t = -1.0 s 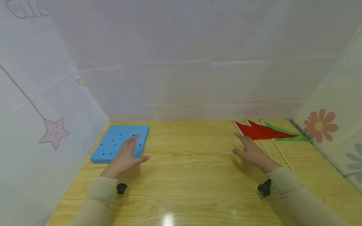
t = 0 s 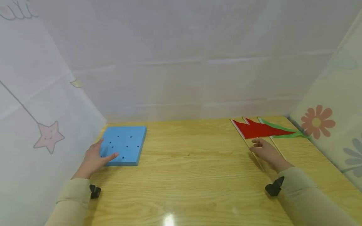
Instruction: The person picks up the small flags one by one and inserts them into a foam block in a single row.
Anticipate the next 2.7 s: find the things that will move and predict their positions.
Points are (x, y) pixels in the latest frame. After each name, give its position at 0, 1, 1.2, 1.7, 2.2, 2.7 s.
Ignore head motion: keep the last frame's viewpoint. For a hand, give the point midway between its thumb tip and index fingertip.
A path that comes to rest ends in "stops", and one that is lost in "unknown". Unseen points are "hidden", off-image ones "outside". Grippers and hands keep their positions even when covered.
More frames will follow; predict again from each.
blue foam block: (119, 145) (120, 145) (120, 145) (120, 145) (121, 145) (132, 145)
small red flag: (244, 131) (244, 131) (244, 130) (242, 130) (249, 130) (250, 118)
left hand: (113, 146) (106, 152) (104, 154) (105, 156) (105, 156) (116, 156)
right hand: (256, 145) (256, 152) (256, 153) (256, 151) (260, 146) (256, 139)

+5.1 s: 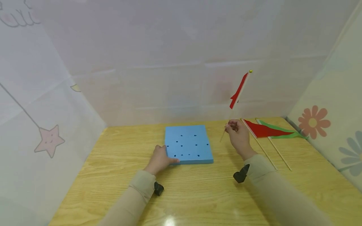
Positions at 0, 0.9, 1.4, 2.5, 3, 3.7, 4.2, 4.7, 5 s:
small red flag: (236, 97) (221, 102) (219, 101) (217, 105) (213, 101) stops
right hand: (232, 125) (219, 128) (219, 128) (218, 131) (223, 133) (236, 136) (247, 136) (256, 138) (262, 138)

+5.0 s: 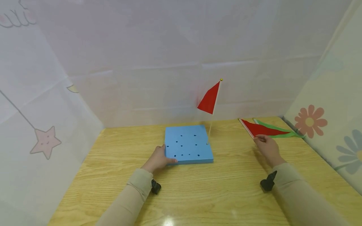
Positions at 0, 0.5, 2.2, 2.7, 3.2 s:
right hand: (260, 138) (265, 140) (267, 149) unknown

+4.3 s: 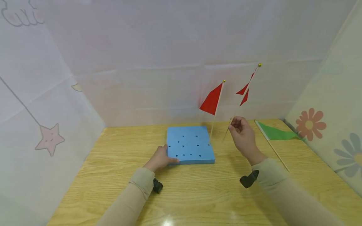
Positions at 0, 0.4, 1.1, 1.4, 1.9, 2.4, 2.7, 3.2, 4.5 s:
small red flag: hidden (224, 96) (211, 101) (211, 102) (210, 103) stops

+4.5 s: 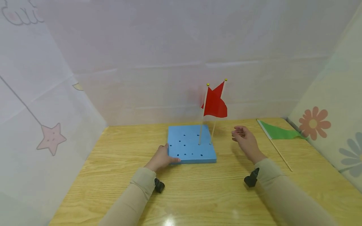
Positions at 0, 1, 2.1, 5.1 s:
right hand: (238, 130) (264, 133) (283, 139) (277, 142)

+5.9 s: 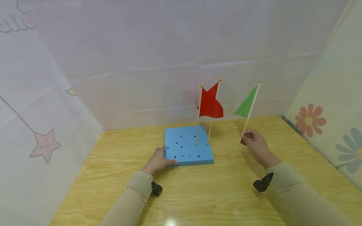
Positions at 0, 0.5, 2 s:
small green flag: (247, 107) (239, 103) hidden
right hand: (247, 136) (235, 133) unknown

